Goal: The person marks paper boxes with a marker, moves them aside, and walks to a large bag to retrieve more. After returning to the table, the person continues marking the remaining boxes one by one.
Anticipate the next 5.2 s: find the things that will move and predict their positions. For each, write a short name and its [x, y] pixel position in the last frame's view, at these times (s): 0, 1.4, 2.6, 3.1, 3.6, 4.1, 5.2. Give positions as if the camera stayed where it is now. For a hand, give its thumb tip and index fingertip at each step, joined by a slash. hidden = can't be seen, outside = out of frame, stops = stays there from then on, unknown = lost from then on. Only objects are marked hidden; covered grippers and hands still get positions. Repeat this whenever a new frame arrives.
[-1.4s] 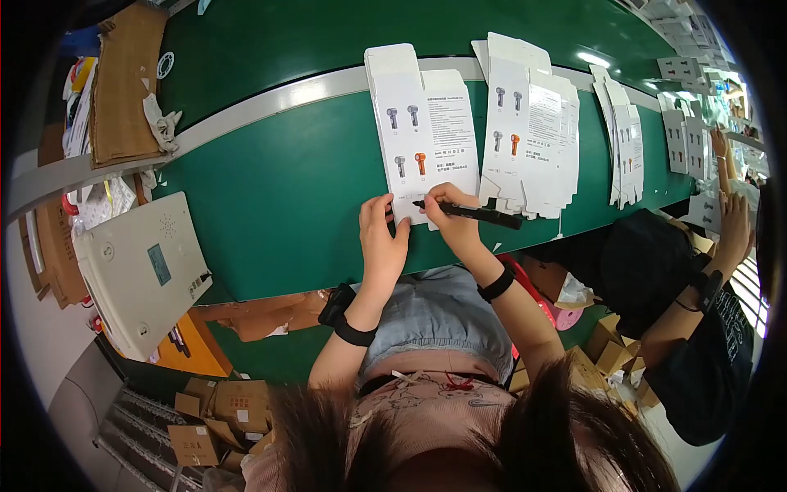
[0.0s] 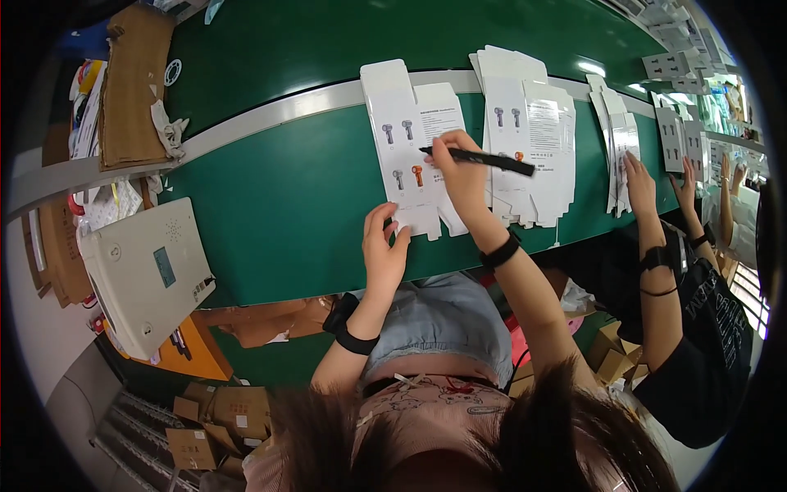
black marker: [480, 159] [480, 204] [547, 180] [465, 193] [447, 159] [457, 200] [523, 223]
flat white paper box: [416, 148] [415, 150] [511, 113] [524, 125] stops
flat white paper box: hidden hidden [413, 147] [407, 145] [397, 157] [395, 157] [527, 148]
left hand: [403, 229]/[394, 208] [401, 225]/[388, 208] [406, 219]/[388, 192] [405, 213]/[386, 188] [386, 220]/[370, 197] [382, 223]/[367, 199] [365, 205]/[356, 181]
right hand: [437, 142]/[438, 148] [444, 192]/[443, 201] [535, 148]/[524, 145] [430, 172]/[434, 164] [403, 149]/[406, 153] [410, 192]/[411, 194] [522, 174]/[526, 165]

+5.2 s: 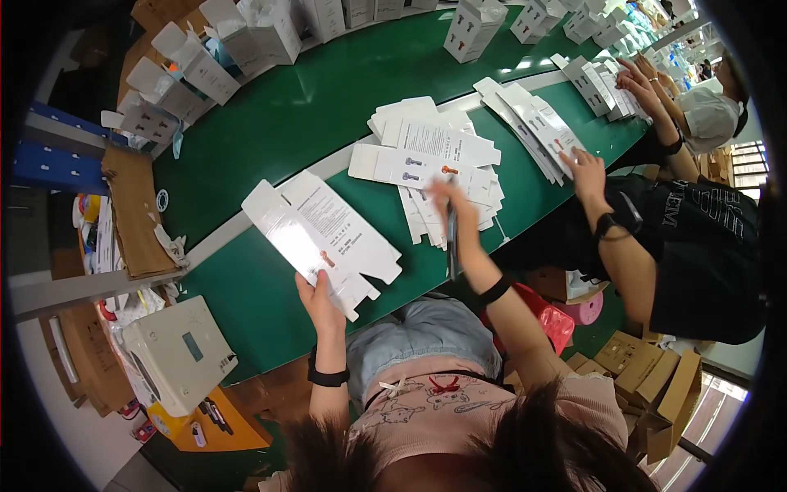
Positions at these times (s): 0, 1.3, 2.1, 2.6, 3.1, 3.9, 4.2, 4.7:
black marker: [451, 236] [497, 236] [521, 299] [536, 338] [482, 377] [417, 388] [420, 396] [402, 438]
flat white paper box: [322, 239] [442, 169] stops
left hand: [325, 267]/[315, 252] [454, 293]/[441, 271] [468, 376]/[455, 374] [427, 383]/[415, 376] [410, 421]/[414, 423] [436, 436]/[438, 437] [406, 444]/[408, 443] [326, 467]/[325, 465]
right hand: [433, 198]/[434, 190] [481, 202]/[480, 189] [500, 292]/[478, 281] [510, 334]/[503, 322] [468, 379]/[457, 371] [402, 392]/[395, 388] [405, 399]/[399, 393] [361, 455]/[355, 451]

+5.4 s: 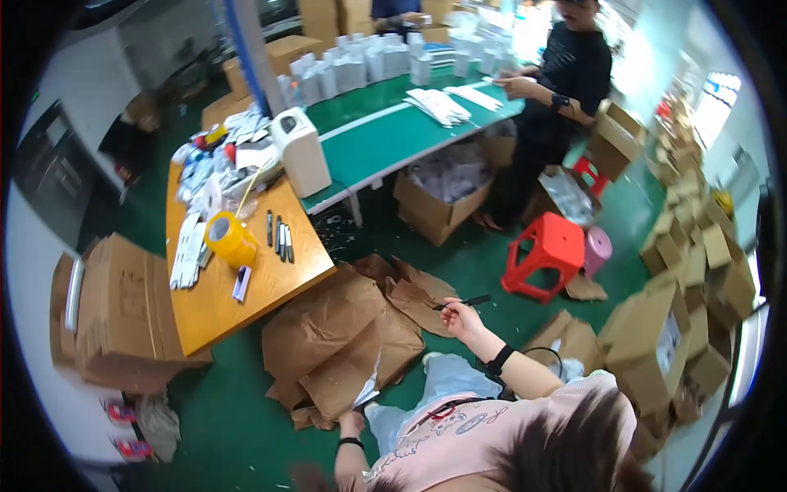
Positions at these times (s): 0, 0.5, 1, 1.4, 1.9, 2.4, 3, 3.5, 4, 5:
black marker: [462, 303] [475, 392] [507, 422] [527, 444] [534, 460] [512, 447] [506, 423] [513, 423] [523, 436] [582, 285]
stack of flat white paper boxes: hidden [539, 404] [539, 404] [539, 404] [539, 404] [539, 404] [526, 409] [529, 409] [536, 415] [498, 237]
left hand: [355, 410]/[357, 411] [327, 405]/[324, 397] [366, 398]/[367, 393] [378, 398]/[378, 397] [404, 373]/[403, 374] [511, 378]/[513, 373] [525, 396]/[539, 391] [519, 402]/[529, 392] [532, 412]/[525, 404] [487, 246]/[473, 240]
right hand: [443, 311]/[440, 304] [462, 390]/[461, 384] [507, 413]/[505, 406] [523, 445]/[522, 447] [531, 457]/[530, 456] [521, 439]/[522, 437] [516, 417]/[509, 419] [523, 419]/[517, 421] [534, 429]/[530, 429] [577, 273]/[573, 269]

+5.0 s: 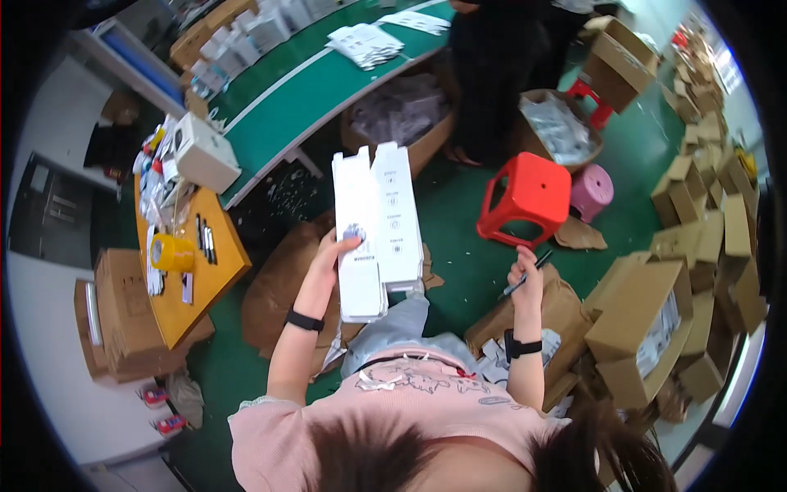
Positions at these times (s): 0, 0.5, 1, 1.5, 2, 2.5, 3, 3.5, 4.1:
black marker: [528, 273] [455, 115] [375, 34] [329, 75] [338, 54] [327, 74] [329, 73] [328, 91] [365, 21]
stack of flat white paper boxes: [376, 230] [321, 109] [287, 55] [296, 81] stops
flat white paper box: hidden hidden hidden hidden [312, 84] [311, 86] [311, 86] [317, 93] [359, 42]
left hand: [363, 243]/[361, 227] [314, 130]/[309, 121] [287, 76]/[287, 71] [290, 110]/[291, 97] [307, 106]/[295, 103] [309, 115]/[303, 117] [310, 118]/[304, 117] [310, 119]/[305, 119] [335, 63]/[328, 63]
right hand: [521, 256]/[518, 249] [449, 98]/[440, 98] [374, 24]/[371, 30] [323, 81]/[323, 76] [329, 58]/[331, 52] [311, 82]/[312, 82] [313, 83]/[314, 83] [312, 102]/[312, 100] [359, 21]/[358, 27]

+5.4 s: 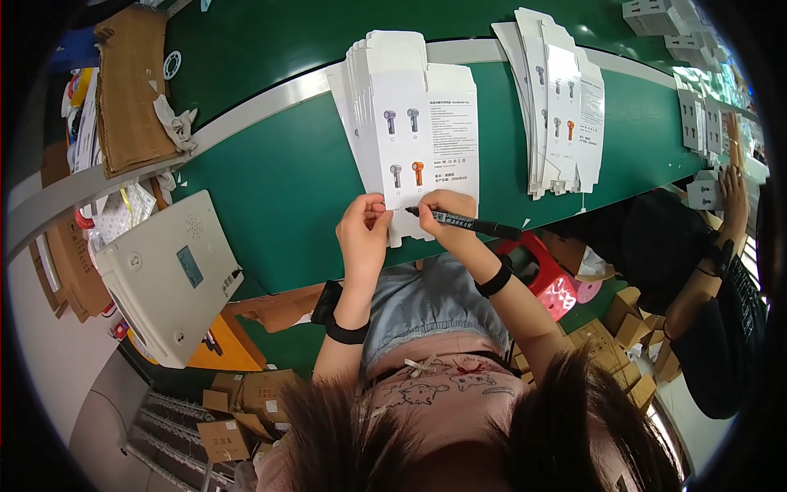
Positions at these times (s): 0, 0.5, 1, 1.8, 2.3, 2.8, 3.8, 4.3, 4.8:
black marker: [465, 223] [603, 247] [612, 238] [477, 147] [491, 186] [455, 218] [478, 143] [489, 158] [464, 210]
flat white paper box: [425, 140] [492, 128] [544, 114] [582, 99] hidden hidden hidden hidden hidden
flat white paper box: hidden [421, 133] [421, 133] [421, 133] [421, 133] [424, 135] [573, 120] stops
left hand: [387, 213]/[381, 201] [434, 202]/[429, 189] [499, 176]/[496, 153] [400, 210]/[379, 202] stops
right hand: [420, 203]/[423, 206] [592, 212]/[576, 213] [596, 196]/[581, 194] [424, 125]/[429, 129] [434, 164]/[438, 169] [409, 197]/[415, 198] [428, 124]/[431, 127] [437, 131]/[440, 134] [416, 190]/[423, 191]

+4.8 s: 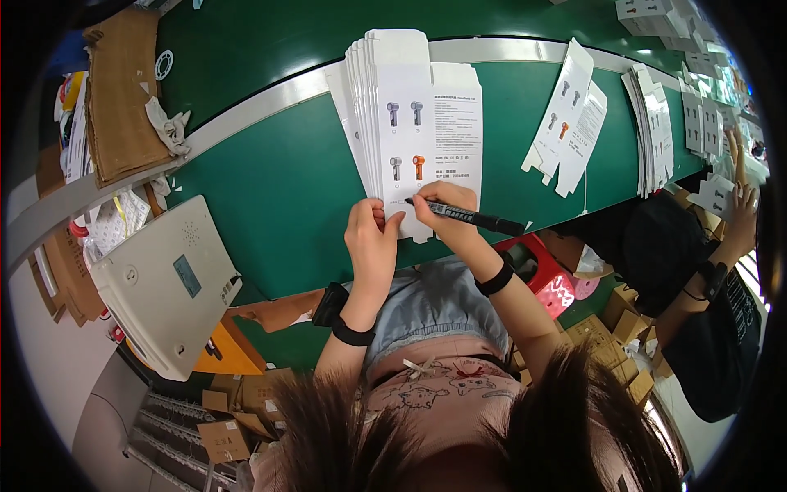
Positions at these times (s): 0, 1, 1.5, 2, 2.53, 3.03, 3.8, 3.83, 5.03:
black marker: [467, 215] [492, 166] [457, 222] [626, 256] [600, 234] [585, 243] [506, 150] [497, 141] [469, 195]
flat white paper box: [428, 137] [428, 137] [424, 137] [505, 135] [550, 119] [554, 128] [567, 100] stops
left hand: [398, 215]/[381, 209] [398, 215]/[382, 210] [394, 215]/[381, 209] [466, 218]/[454, 213] [517, 202]/[506, 195] [512, 214]/[497, 206] [408, 215]/[383, 201] [405, 216]/[379, 203] [400, 217]/[373, 207]
right hand: [418, 194]/[425, 196] [437, 139]/[439, 141] [409, 201]/[416, 200] [623, 215]/[606, 206] [570, 191]/[564, 194] [544, 201]/[542, 204] [461, 124]/[462, 128] [454, 122]/[454, 125] [450, 158]/[454, 136]

